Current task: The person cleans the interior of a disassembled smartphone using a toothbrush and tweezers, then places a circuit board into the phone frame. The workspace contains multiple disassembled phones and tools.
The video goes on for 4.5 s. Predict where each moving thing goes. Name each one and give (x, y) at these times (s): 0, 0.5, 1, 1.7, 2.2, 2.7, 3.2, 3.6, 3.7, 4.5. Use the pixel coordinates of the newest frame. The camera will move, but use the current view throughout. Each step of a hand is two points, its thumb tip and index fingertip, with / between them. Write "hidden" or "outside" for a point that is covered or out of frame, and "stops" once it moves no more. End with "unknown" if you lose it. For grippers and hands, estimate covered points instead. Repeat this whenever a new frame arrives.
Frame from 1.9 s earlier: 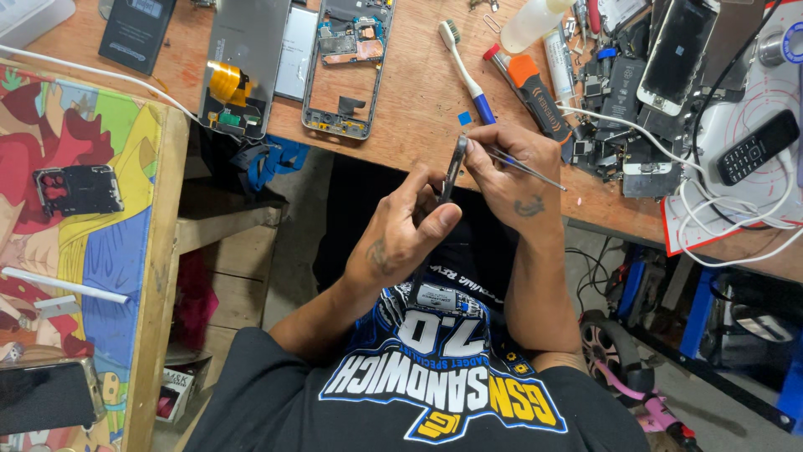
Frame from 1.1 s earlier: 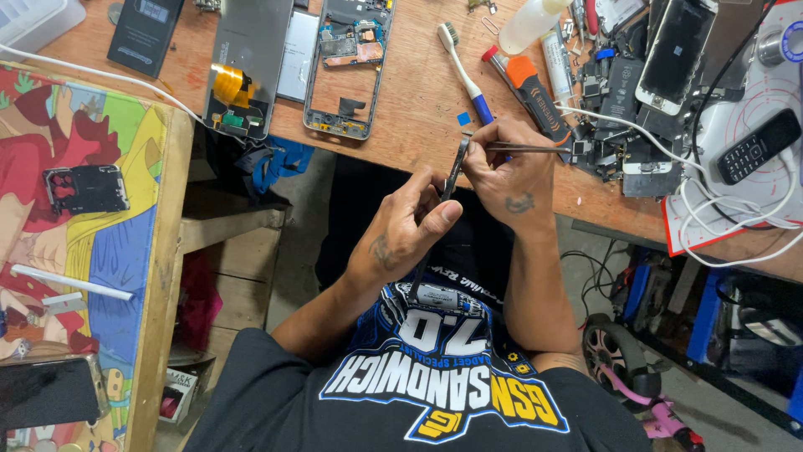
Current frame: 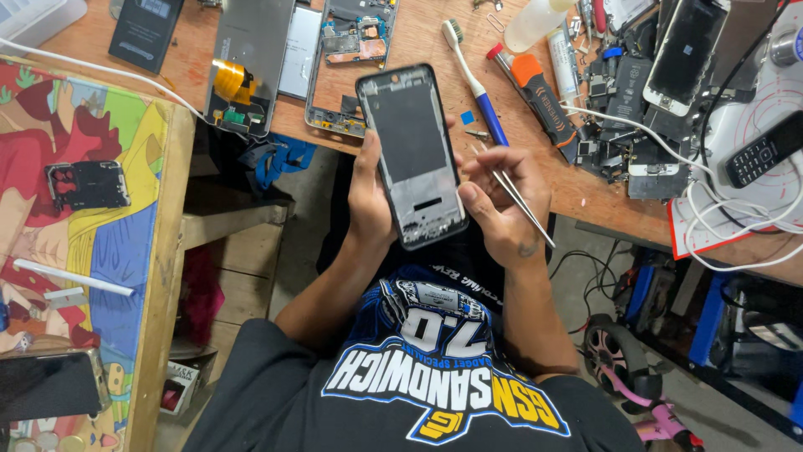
black phone frame with silver inner plate: (413, 156) (486, 90) (447, 125) (473, 124) (464, 110) (461, 103) (379, 68) (374, 81) (370, 84) (351, 73)
metal tweezers: (516, 197) (538, 205) (506, 235) (533, 229) (528, 218) (516, 212) (543, 185) (523, 161) (527, 163) (578, 211)
blue and white toothbrush: (476, 85) (476, 85) (476, 85) (476, 85) (476, 85) (476, 85) (476, 85) (487, 93) (494, 91) (536, 148)
left hand: (366, 134)/(428, 113) (440, 166)/(431, 152) (407, 108)/(397, 127) (424, 128)/(422, 130) (431, 161)/(428, 154) (446, 180)/(421, 144) (359, 147)/(342, 124) (360, 157)/(343, 137) (356, 159)/(339, 138) (341, 146)/(323, 129)
right hand: (465, 185)/(483, 157) (491, 164)/(520, 160) (467, 195)/(489, 194) (496, 189)/(514, 181) (493, 178)/(504, 170) (481, 169)/(496, 164) (526, 147)/(523, 134) (501, 134)/(513, 119) (509, 132)/(522, 120) (561, 176)/(564, 163)

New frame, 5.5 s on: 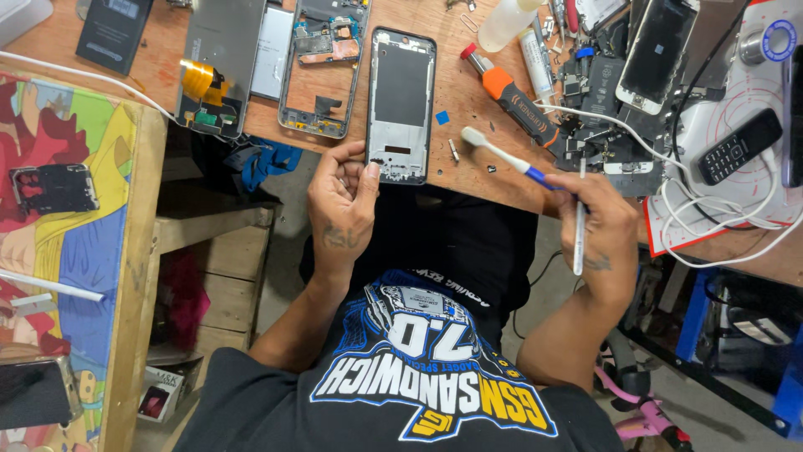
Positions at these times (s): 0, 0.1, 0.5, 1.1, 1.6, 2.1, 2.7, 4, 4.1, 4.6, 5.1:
black phone frame with silver inner plate: (400, 107) (400, 106) (408, 105) (404, 111) (404, 111) (404, 111) (424, 103) (416, 111) stops
metal tweezers: (580, 217) (588, 213) (530, 187) (518, 191) (502, 195) (489, 190) (480, 184) (467, 127) (503, 60) stops
blue and white toothbrush: (521, 166) (539, 146) (491, 126) (477, 118) (501, 113) stops
translucent squeeze bottle: (508, 20) (508, 20) (508, 20) (508, 20) (508, 20) (508, 20) (508, 20) (508, 20) (508, 20) outside outside
left hand: (375, 163)/(366, 143) (374, 165)/(366, 145) (373, 165)/(375, 143) (398, 250)/(462, 215) outside/(540, 431) outside/(505, 430) (456, 157)/(455, 138) (450, 152)/(452, 144) (430, 149)/(427, 145) (405, 142)/(404, 137) (408, 134)/(409, 132)
right hand: (559, 189)/(553, 173) (567, 182)/(571, 167) (504, 155)/(521, 154) (490, 153)/(503, 142) (472, 156)/(485, 145) (456, 156)/(469, 140) (455, 151)/(466, 130) (476, 129)/(507, 139) (518, 75)/(558, 59) (513, 10)/outside outside

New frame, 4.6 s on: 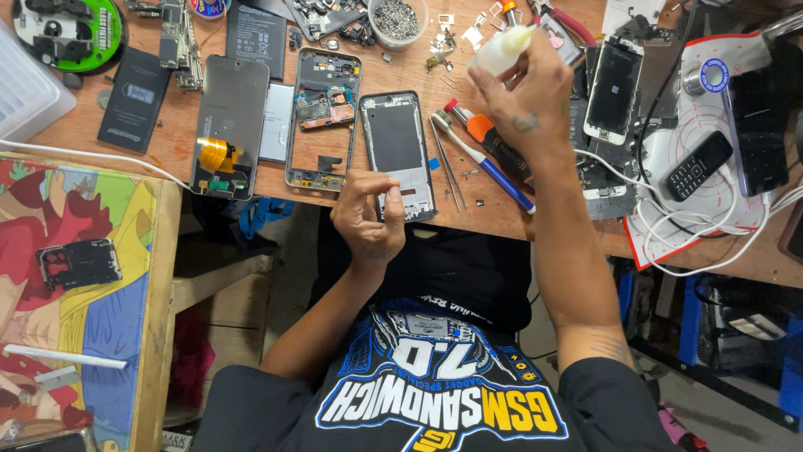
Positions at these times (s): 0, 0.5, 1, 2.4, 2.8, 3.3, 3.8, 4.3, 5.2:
translucent squeeze bottle: (502, 51) outside stops
right hand: (472, 69)/(503, 52) outside (468, 11)/outside (459, 150)/(464, 144) (461, 154)/(467, 149) (461, 157)/(465, 150) (460, 156)/(463, 149) (457, 155)/(460, 149) (454, 163)/(460, 156)

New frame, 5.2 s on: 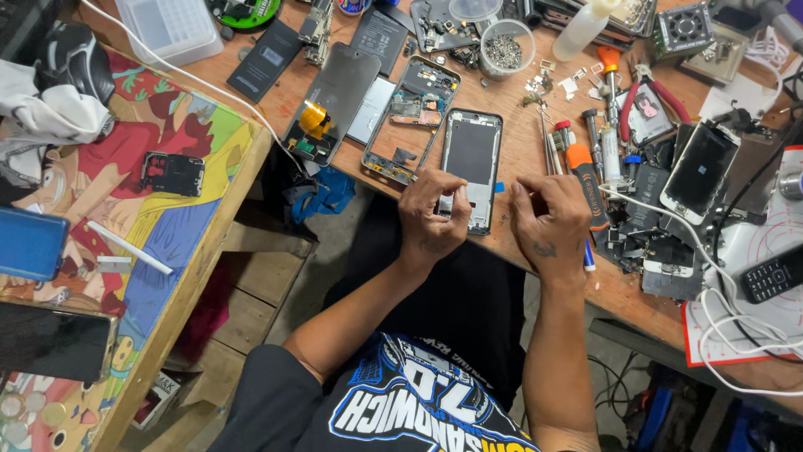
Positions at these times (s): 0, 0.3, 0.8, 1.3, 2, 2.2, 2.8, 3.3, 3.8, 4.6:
left hand: (461, 187)/(461, 184) (461, 189)/(461, 183) (469, 187)/(468, 184) (464, 183)/(462, 176) (477, 184)/(473, 177) (475, 182)/(473, 176) (471, 178)/(471, 173) (476, 176)/(476, 174) (473, 176)/(472, 166) (472, 171)/(469, 164)
right hand: (516, 185)/(523, 179) (515, 184)/(522, 180) (515, 188)/(522, 181) (498, 189)/(505, 178) (487, 178)/(493, 172) (486, 180)/(492, 168) (480, 173)/(489, 170) (486, 170)/(497, 167) (495, 176)/(497, 166) (489, 173)/(493, 163)

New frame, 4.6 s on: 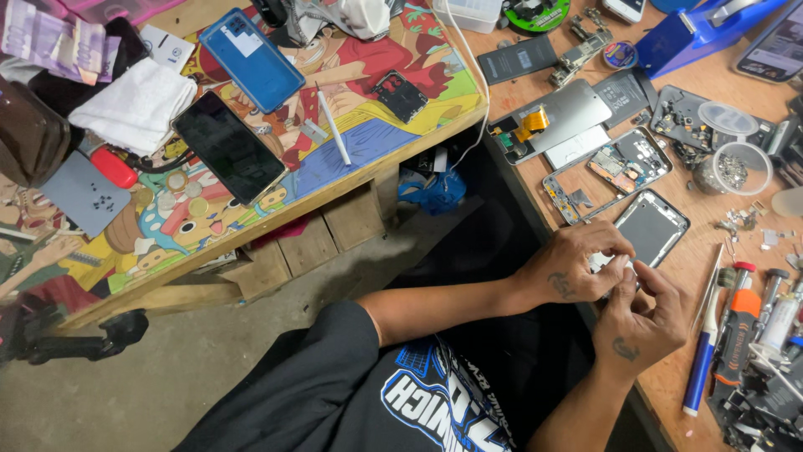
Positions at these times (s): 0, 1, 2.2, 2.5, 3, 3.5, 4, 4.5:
stack of scrap logic boards: (580, 56) (580, 56) (580, 56) (580, 56) (580, 56) (608, 44) (584, 47) (582, 49)
left hand: (623, 260)/(624, 253) (619, 262)/(621, 252) (614, 266)/(615, 257) (611, 272)/(611, 263) (640, 285)/(630, 280) (605, 41)/(588, 26) (560, 62)/(568, 36) (553, 58)/(559, 43)
right hand: (628, 273)/(638, 267) (647, 302)/(664, 297) (634, 305)/(657, 298) stops

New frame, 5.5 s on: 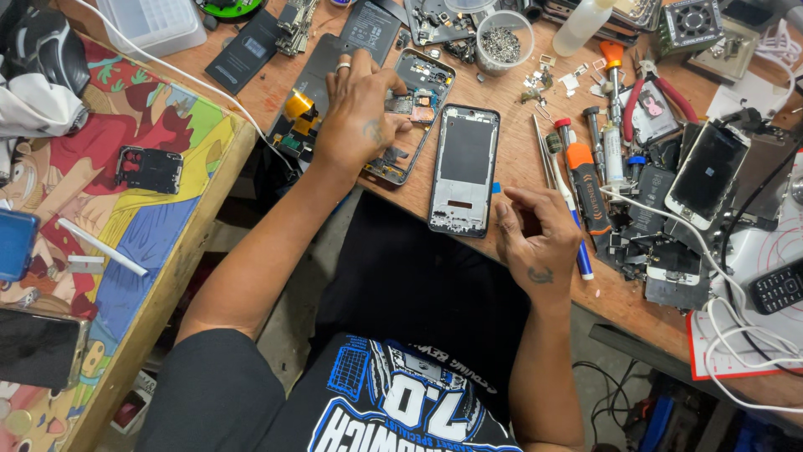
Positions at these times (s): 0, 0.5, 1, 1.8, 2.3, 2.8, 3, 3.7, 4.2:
small circuit board with copper shielding: (410, 108) (443, 116) (497, 181) (513, 194) (511, 195) (535, 185) (548, 179) (533, 187) (555, 185)
left hand: (411, 128)/(402, 90) (446, 133)/(435, 102) (494, 200)/(492, 166) (510, 215)/(503, 157) (504, 213)/(506, 165) (441, 212)/(434, 182) (446, 234)/(436, 194) (495, 202)/(467, 135) (494, 197)/(462, 134)
right hand: (500, 205)/(511, 189) (502, 206)/(513, 193) (521, 208)/(538, 185) (542, 205)/(548, 198) (539, 207)/(544, 200) (561, 205)/(571, 197) (566, 201)/(573, 197) (549, 213)/(549, 206) (567, 217)/(564, 208)

